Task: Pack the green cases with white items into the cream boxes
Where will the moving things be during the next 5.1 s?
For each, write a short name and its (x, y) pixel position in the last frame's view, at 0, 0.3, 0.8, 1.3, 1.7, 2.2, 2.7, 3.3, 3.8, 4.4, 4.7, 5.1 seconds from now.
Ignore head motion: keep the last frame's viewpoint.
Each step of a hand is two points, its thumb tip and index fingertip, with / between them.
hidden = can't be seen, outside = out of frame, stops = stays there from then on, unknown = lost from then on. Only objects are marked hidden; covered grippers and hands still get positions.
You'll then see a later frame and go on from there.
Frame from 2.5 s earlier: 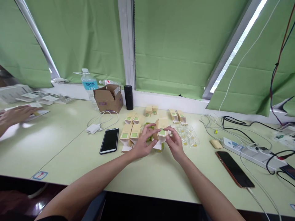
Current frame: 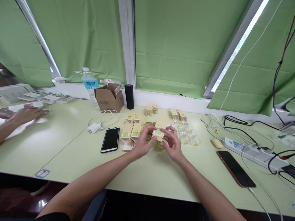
cream box with green label: (159, 133) (159, 133) (159, 133) (159, 132) (159, 132) (158, 133) (153, 123) (158, 147) (159, 146) (158, 144) stops
green case with clear lid: (159, 145) (159, 145) (159, 145) (159, 145) (159, 145) (159, 145) (159, 145) (169, 144) (168, 143) (168, 143) (167, 144) (172, 135)
left hand: (156, 136)/(156, 130) (156, 136)/(156, 131) (157, 139)/(157, 130) (158, 138)/(157, 131) (158, 137)/(156, 132) (159, 139)/(156, 131) (153, 131)/(148, 122) (153, 149)/(162, 136) (157, 147)/(158, 134) (154, 144)/(156, 140) (154, 140)/(155, 140) (152, 140)/(156, 133)
right hand: (160, 143)/(161, 130) (160, 142)/(161, 130) (160, 142)/(161, 130) (160, 140)/(162, 131) (161, 139)/(161, 131) (161, 140)/(160, 131) (161, 144)/(160, 129) (169, 149)/(166, 137) (170, 146)/(167, 135) (169, 146)/(165, 138) (168, 149)/(167, 142) (170, 138)/(170, 130)

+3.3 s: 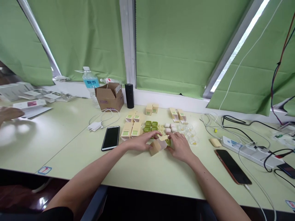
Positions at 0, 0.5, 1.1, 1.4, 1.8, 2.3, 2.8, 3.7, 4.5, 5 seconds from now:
green case with clear lid: (168, 142) (167, 142) (167, 142) (166, 143) (172, 134) (161, 137) (162, 135) (159, 140) (158, 143) (158, 143)
left hand: (153, 147)/(162, 135) (156, 146)/(158, 133) (154, 142)/(156, 139) (154, 138)/(155, 139) (152, 138)/(155, 132) (150, 141)/(156, 131) (150, 142)/(157, 131) (151, 142)/(157, 131) (151, 141)/(157, 132) (152, 138)/(155, 135)
right hand: (168, 148)/(166, 136) (169, 145)/(166, 134) (168, 145)/(164, 137) (167, 148)/(166, 141) (169, 137)/(169, 129) (161, 142)/(161, 132) (165, 137)/(168, 133) (164, 138)/(160, 139) (160, 140)/(156, 141) (169, 136)/(167, 139)

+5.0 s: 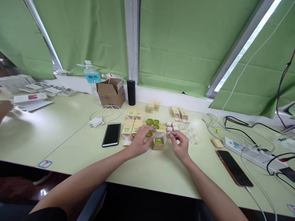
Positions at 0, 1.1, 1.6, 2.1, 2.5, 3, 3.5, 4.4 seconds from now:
left hand: (153, 136)/(156, 133) (152, 141)/(159, 141) (153, 138)/(158, 131) (154, 140)/(156, 138) (154, 141)/(156, 140) (153, 142)/(155, 143) (151, 143)/(156, 145) (150, 140)/(155, 141)
right hand: (171, 134)/(169, 137) (164, 143)/(162, 145) (164, 143)/(162, 146) (166, 144)/(163, 147) (167, 142)/(163, 141) (166, 144)/(163, 145) (165, 146)/(162, 148) (167, 142)/(167, 146)

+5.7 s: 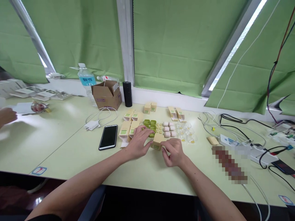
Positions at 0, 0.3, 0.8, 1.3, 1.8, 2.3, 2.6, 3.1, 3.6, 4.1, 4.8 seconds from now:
cream box with green label: (158, 142) (158, 141) (162, 115) (155, 112) (154, 110) stops
left hand: (151, 141)/(154, 135) (155, 144)/(161, 135) (162, 118)/(165, 110) (154, 113)/(156, 110) (154, 121)/(156, 117) (155, 119)/(156, 116) (156, 118)/(158, 114) (149, 136)/(148, 140) (147, 137)/(151, 135) (149, 141)/(151, 142) (150, 136)/(148, 127)
right hand: (162, 149)/(160, 149) (152, 166)/(155, 168) (151, 166)/(153, 166) (151, 165)/(151, 163) (152, 164)/(150, 162) (152, 163)/(151, 161) (152, 163)/(152, 162) (150, 163)/(155, 164) (152, 161)/(155, 162) (155, 149)/(157, 152) (164, 140)/(160, 137)

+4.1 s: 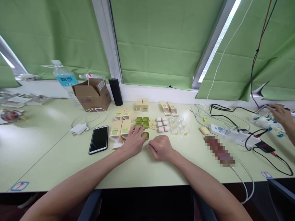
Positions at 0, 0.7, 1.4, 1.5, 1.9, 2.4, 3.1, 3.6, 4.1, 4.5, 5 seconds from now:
green case base: (145, 136) (140, 129) (140, 129) (140, 129) (139, 129) (144, 134) (147, 138) (147, 138) (147, 137) stops
small pale yellow insert: hidden hidden hidden hidden (154, 132) (151, 132) (149, 137) (149, 137) (148, 137) (145, 136) (145, 134)
left hand: (143, 139)/(146, 139) (142, 133)/(140, 125) (138, 127)/(145, 124) (138, 126)/(145, 123) (137, 126)/(144, 123) (142, 133)/(148, 128) (147, 137)/(152, 132) (148, 138)/(153, 132) (147, 135)/(151, 130) (149, 137)/(146, 130) (146, 134)/(145, 136)
right hand: (149, 146)/(152, 148) (158, 135)/(154, 133) (156, 135)/(153, 134) (156, 134)/(153, 134) (158, 133)/(152, 130) (156, 137)/(151, 134) (153, 138)/(148, 139) (153, 138)/(148, 139) (154, 138)/(149, 136) (150, 140)/(151, 129) (151, 138)/(151, 131)

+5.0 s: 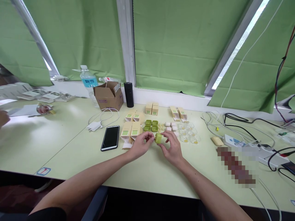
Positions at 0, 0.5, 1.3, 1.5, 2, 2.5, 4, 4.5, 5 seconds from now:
green case base: (159, 139) (158, 139) (160, 137) (161, 138) (159, 139) (158, 139) (158, 139) (157, 138) (153, 132)
small pale yellow insert: (154, 137) (154, 137) (159, 138) (161, 138) (159, 139) hidden hidden (157, 138) (153, 133)
left hand: (155, 138)/(153, 139) (155, 137)/(153, 139) (153, 136)/(152, 132) (156, 143)/(158, 132) (155, 142)/(158, 134) (156, 142)/(158, 134) (156, 143)/(159, 134) (156, 142)/(157, 133) (153, 137)/(151, 129)
right hand: (160, 142)/(160, 135) (160, 142)/(160, 135) (162, 141)/(162, 133) (162, 142)/(161, 133) (160, 143)/(159, 138) (161, 143)/(156, 139) (161, 144)/(156, 138) (161, 144)/(158, 136) (172, 137)/(168, 132)

